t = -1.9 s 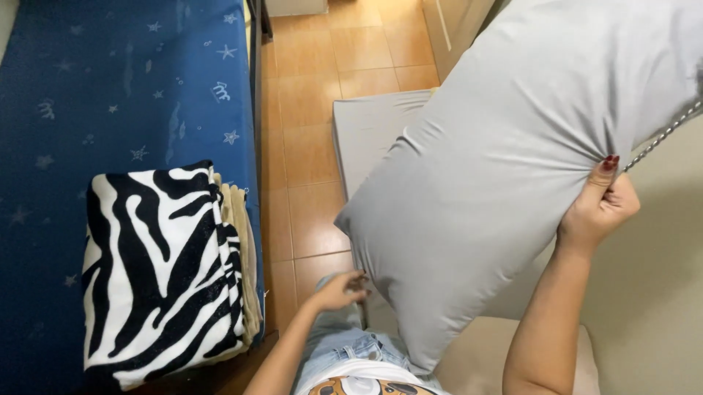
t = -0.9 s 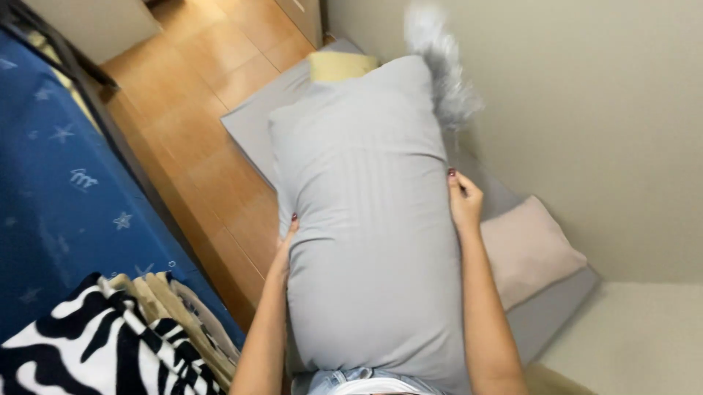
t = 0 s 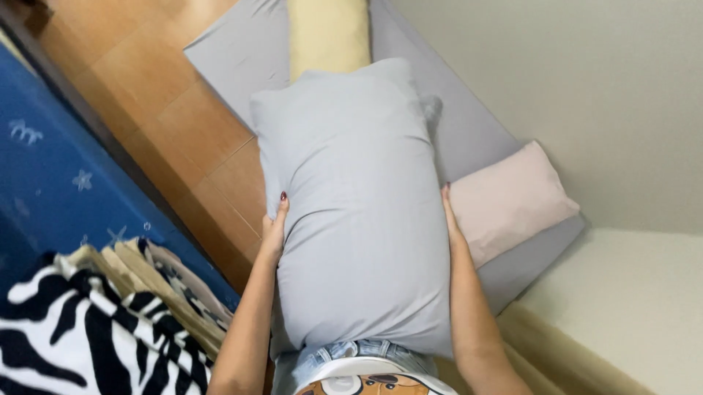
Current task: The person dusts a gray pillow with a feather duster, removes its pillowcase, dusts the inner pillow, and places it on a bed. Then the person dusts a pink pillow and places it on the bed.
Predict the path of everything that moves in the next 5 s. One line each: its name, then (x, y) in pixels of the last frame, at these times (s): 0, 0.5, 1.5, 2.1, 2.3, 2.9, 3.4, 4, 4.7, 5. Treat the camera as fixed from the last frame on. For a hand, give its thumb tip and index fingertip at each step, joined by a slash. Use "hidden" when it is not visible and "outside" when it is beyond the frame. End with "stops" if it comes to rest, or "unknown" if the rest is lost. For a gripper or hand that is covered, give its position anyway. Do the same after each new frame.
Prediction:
gray pillowcase: (357, 214) (346, 192) (282, 228) (305, 265) (307, 268) (336, 255) (331, 278) (319, 250) (408, 237) (415, 248)
left hand: (284, 200)/(289, 199) (255, 212)/(262, 203) (292, 276)/(264, 262) (198, 197)/(196, 179) (218, 119)/(219, 83) (278, 138)/(289, 111) (373, 173)/(318, 71) (289, 68)/(279, 84) (373, 167)/(374, 173) (414, 164)/(415, 165)
right hand: (447, 186)/(427, 186) (438, 184)/(426, 186) (50, 47)/outside (239, 129)/(254, 128) (236, 141)/(247, 137) (325, 183)/(327, 176) (328, 241)/(321, 235) (325, 250)/(338, 235) (399, 254)/(406, 240) (419, 250)/(436, 242)

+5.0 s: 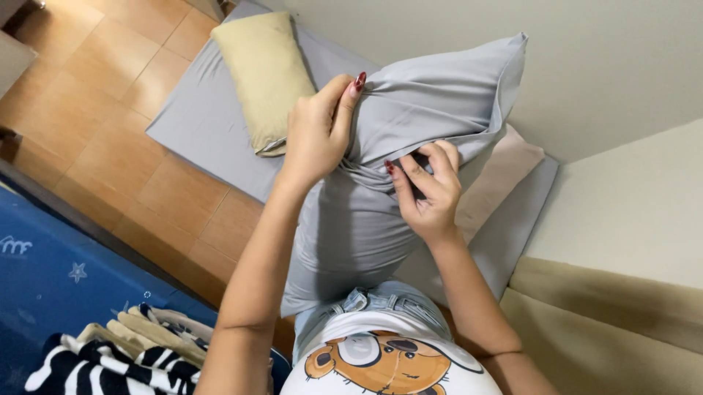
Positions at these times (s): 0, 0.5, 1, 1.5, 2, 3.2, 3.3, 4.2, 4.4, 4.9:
gray pillowcase: (384, 159) (393, 170) (403, 163) (380, 138) (412, 144) (340, 174) (335, 173) (382, 202) (396, 209) (389, 235)
white pillow with navy label: hidden hidden hidden (374, 168) (351, 190) (355, 225) (353, 220) (379, 253) (387, 261) (335, 251)
left hand: (354, 85)/(359, 91) (383, 113)/(383, 116) (394, 143)/(378, 140) (327, 54)/(324, 64) (344, 105)/(343, 95) (352, 250)/(332, 251) (349, 254)/(329, 257) (339, 271)/(332, 280) (343, 266)/(336, 275) (375, 270)/(349, 241)
right hand: (392, 165)/(401, 151) (392, 190)/(417, 135) (387, 179)/(402, 149) (384, 189)/(386, 178) (378, 215)/(369, 208) (374, 162)/(378, 156) (371, 148)/(375, 140) (448, 219)/(466, 177) (457, 236)/(468, 213) (407, 248)/(411, 244)

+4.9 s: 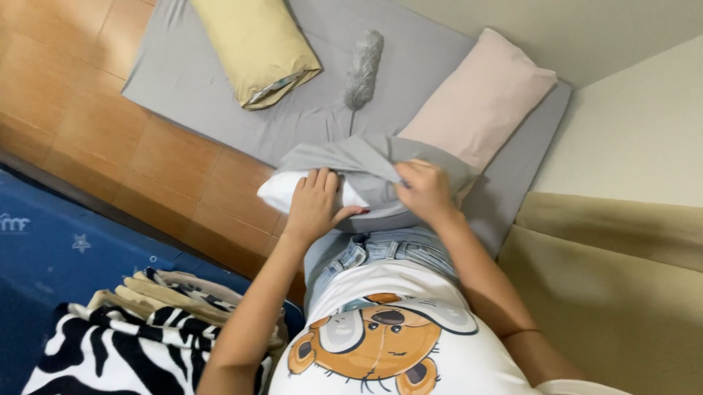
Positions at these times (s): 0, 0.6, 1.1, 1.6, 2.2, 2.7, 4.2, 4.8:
gray pillowcase: (373, 170) (378, 137) (330, 148) (338, 145) (349, 136) (327, 144) (334, 130) (359, 148)
white pillow with navy label: (319, 194) (318, 206) (336, 186) (345, 181) (321, 164) (298, 197) (297, 186) (306, 163)
left hand: (362, 209)/(333, 182) (378, 179)/(359, 190) (380, 180)/(360, 195) (374, 199)/(355, 210) (389, 188)/(369, 173) (360, 148)/(356, 158) (235, 169)/(222, 176) (327, 197)/(315, 220)
right hand: (394, 182)/(398, 177) (391, 145)/(461, 104) (371, 103)/(391, 97) (408, 101)/(415, 95) (372, 149)/(385, 141) (373, 152)/(378, 131) (346, 159)/(349, 166) (345, 166)/(352, 163)

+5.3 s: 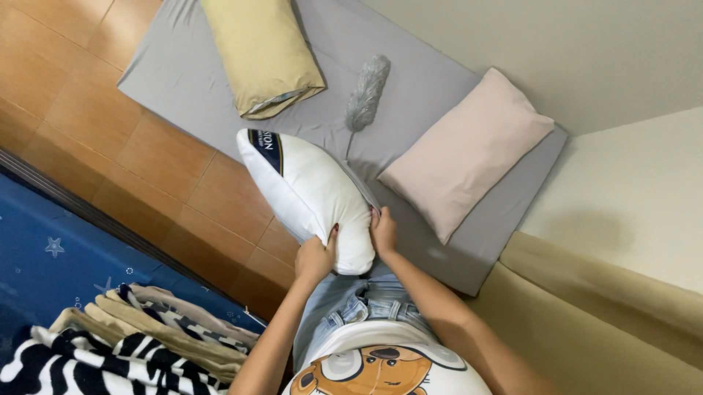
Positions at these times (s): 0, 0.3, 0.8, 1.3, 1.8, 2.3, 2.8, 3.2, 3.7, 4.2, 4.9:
gray pillowcase: (362, 192) (383, 211) (351, 171) (336, 197) (317, 185) (340, 170) (334, 163) (341, 145) (319, 171) (354, 188) (364, 195)
white pillow with navy label: (313, 195) (301, 233) (266, 234) (288, 265) (271, 277) (273, 281) (252, 276) (249, 273) (224, 289) (284, 285) (261, 283)
left hand: (336, 229)/(326, 248) (322, 265)/(318, 290) (223, 258)/(193, 268) (231, 191)/(217, 208) (254, 188)/(222, 210) (291, 215)/(263, 231) (244, 235)/(221, 252) (230, 232)/(209, 248) (167, 222)/(159, 248) (242, 207)/(238, 215) (315, 301)/(263, 246)
right hand: (373, 210)/(379, 216) (386, 202)/(390, 203) (336, 248)/(325, 235) (341, 279)/(335, 270) (308, 157)/(299, 151) (255, 138)/(284, 141) (292, 109)/(295, 107) (396, 153)/(396, 167) (384, 178)/(382, 196) (415, 147)/(426, 173) (413, 157)/(428, 174)

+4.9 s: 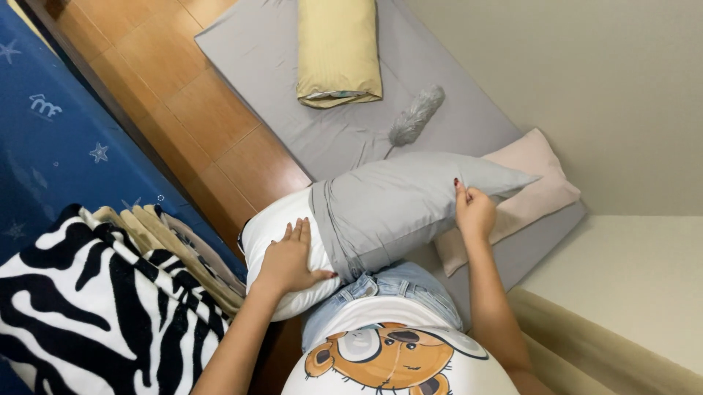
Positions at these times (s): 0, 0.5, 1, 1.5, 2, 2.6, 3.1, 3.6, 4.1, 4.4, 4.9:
gray pillowcase: (401, 206) (381, 174) (377, 122) (405, 137) (441, 149) (425, 163) (407, 172) (429, 174) (366, 178) (370, 184) (380, 188)
white pillow with navy label: (288, 250) (284, 246) (306, 225) (321, 230) (316, 228) (310, 211) (280, 200) (281, 235) (259, 251) stops
left hand: (333, 284)/(300, 217) (313, 232)/(292, 222) (304, 232)/(293, 238) (319, 246)/(296, 233) (314, 254)/(316, 231) (281, 180)/(287, 174) (293, 142)/(313, 150) (278, 146)/(285, 154) (268, 142)/(257, 169) (298, 151)/(277, 176) (305, 156)/(297, 179)
right hand: (458, 185)/(466, 205) (331, 230)/(324, 209) (384, 132)/(382, 130) (382, 119)/(388, 109) (382, 136)/(384, 134) (455, 146)/(448, 159) (435, 222)/(428, 220) (514, 223)/(503, 209) (436, 207)/(427, 199) (418, 187)/(436, 175) (339, 149)/(339, 147)

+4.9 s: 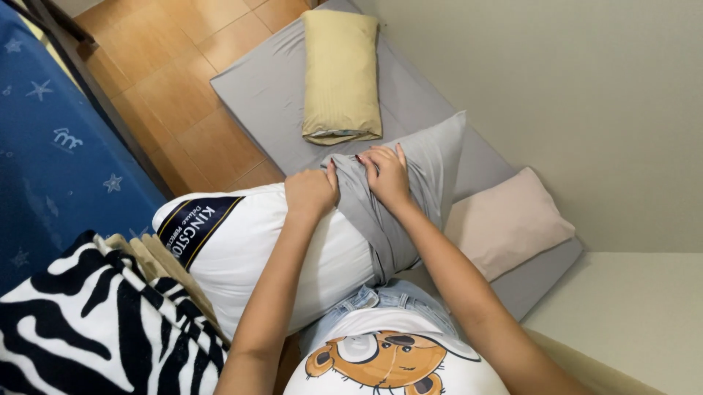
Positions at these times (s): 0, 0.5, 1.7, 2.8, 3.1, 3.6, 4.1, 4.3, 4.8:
gray pillowcase: (401, 197) (438, 177) (442, 206) (441, 226) (460, 249) (451, 295) (391, 231) (389, 229) (384, 223)
white pillow with navy label: (280, 250) (302, 246) (306, 245) (307, 223) (317, 218) (306, 145) (328, 129) (311, 141) (287, 177)
left hand: (333, 165)/(322, 187) (368, 213)/(333, 218) (354, 217)/(327, 221) (416, 199)/(387, 196) (391, 203)/(375, 186) (237, 124)/(235, 146) (174, 136)/(210, 150) (173, 132)/(206, 146) (181, 160)/(186, 159)
right hand: (364, 160)/(362, 159) (467, 125)/(467, 128) (466, 149)/(460, 148) (477, 182)/(472, 199) (487, 215)/(482, 219) (490, 256)/(492, 264) (388, 194)/(390, 183) (396, 187)/(389, 192) (388, 191)/(379, 202)

